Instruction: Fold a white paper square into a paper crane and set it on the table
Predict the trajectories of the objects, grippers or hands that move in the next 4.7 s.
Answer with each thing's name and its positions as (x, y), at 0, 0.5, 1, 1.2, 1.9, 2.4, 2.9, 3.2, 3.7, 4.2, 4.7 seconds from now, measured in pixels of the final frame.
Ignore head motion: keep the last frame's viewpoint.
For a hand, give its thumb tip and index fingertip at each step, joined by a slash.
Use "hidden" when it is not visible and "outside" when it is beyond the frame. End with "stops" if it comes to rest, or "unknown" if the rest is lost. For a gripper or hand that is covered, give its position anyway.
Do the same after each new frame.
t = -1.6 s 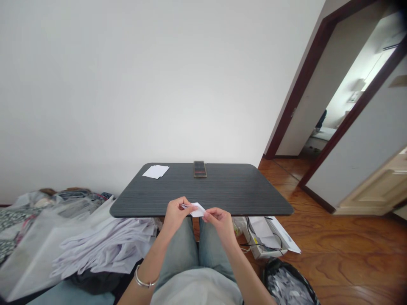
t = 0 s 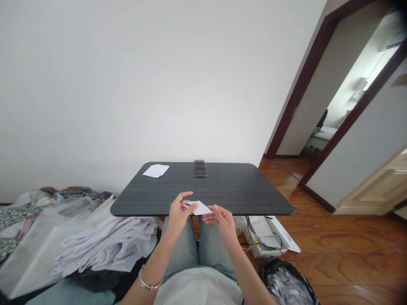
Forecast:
folded white origami paper: (200, 208) (200, 208) (201, 209) (203, 206) (205, 212) (202, 209) (201, 213) (201, 212) (204, 215) (205, 220) (205, 222)
left hand: (199, 204)/(193, 194) (199, 203)/(193, 193) (202, 206)/(193, 190) (202, 205)/(192, 191) (205, 209)/(198, 200) (200, 203)/(200, 205) (201, 204)/(200, 209) (202, 204)/(201, 204) (205, 207)/(207, 206) (210, 211)/(209, 212) (211, 214)/(212, 215)
right hand: (213, 205)/(205, 209) (208, 209)/(205, 216) (205, 211)/(206, 220) (209, 208)/(209, 219) (208, 208)/(211, 217) (202, 213)/(205, 215) (204, 210)/(207, 216) (203, 211)/(205, 216) (210, 204)/(207, 203) (212, 208)/(212, 209) (214, 209)/(213, 212)

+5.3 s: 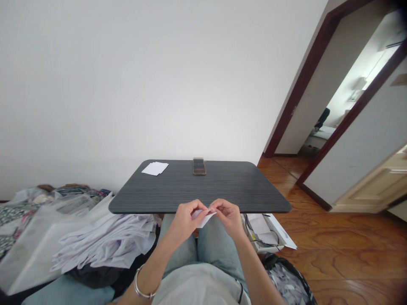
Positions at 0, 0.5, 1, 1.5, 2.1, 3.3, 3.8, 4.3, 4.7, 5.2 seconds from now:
folded white origami paper: (205, 219) (205, 218) (204, 217) (204, 218) (202, 218) (201, 211) (201, 213) (202, 217) (203, 219) (203, 224)
left hand: (208, 209)/(208, 215) (208, 210)/(209, 213) (206, 210)/(207, 208) (204, 210)/(207, 207) (205, 209)/(205, 203) (203, 205)/(200, 200) (206, 207)/(202, 201) (210, 212)/(206, 201) (211, 214)/(207, 203) (212, 217)/(209, 204)
right hand: (212, 209)/(212, 212) (210, 208)/(212, 208) (211, 206)/(211, 210) (210, 205)/(211, 213) (209, 205)/(209, 211) (203, 209)/(207, 214) (207, 207)/(207, 215) (212, 207)/(211, 210) stops

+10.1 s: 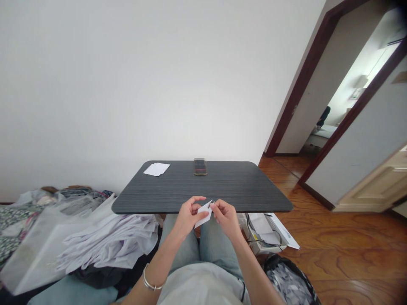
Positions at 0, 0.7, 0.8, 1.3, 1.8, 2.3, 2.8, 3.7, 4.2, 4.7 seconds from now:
folded white origami paper: (203, 215) (208, 209) (210, 206) (213, 202) (215, 202) (212, 203) (212, 203) (209, 208) (206, 208) (206, 212)
left hand: (211, 214)/(206, 200) (210, 211)/(204, 200) (210, 211)/(205, 201) (208, 209)/(203, 208) (206, 206)/(204, 208) (206, 205)/(202, 203) (208, 206)/(206, 207) (209, 207)/(207, 203) (204, 205)/(204, 202) (207, 207)/(205, 208)
right hand: (211, 204)/(215, 214) (210, 204)/(211, 209) (213, 202)/(213, 208) (214, 201)/(213, 207) (216, 201)/(215, 209) (213, 202)/(211, 209) (212, 203)/(210, 209) (212, 202)/(211, 201) (212, 205)/(212, 202) (211, 207)/(211, 206)

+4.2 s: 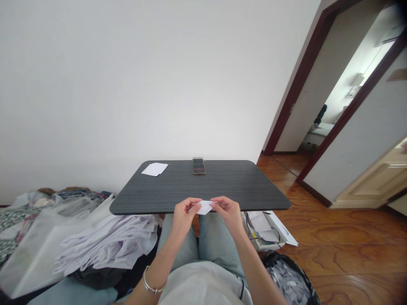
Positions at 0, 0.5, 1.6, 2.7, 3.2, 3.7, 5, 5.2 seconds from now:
right hand: (211, 204)/(211, 202) (209, 206)/(209, 205) (208, 207)/(210, 212) stops

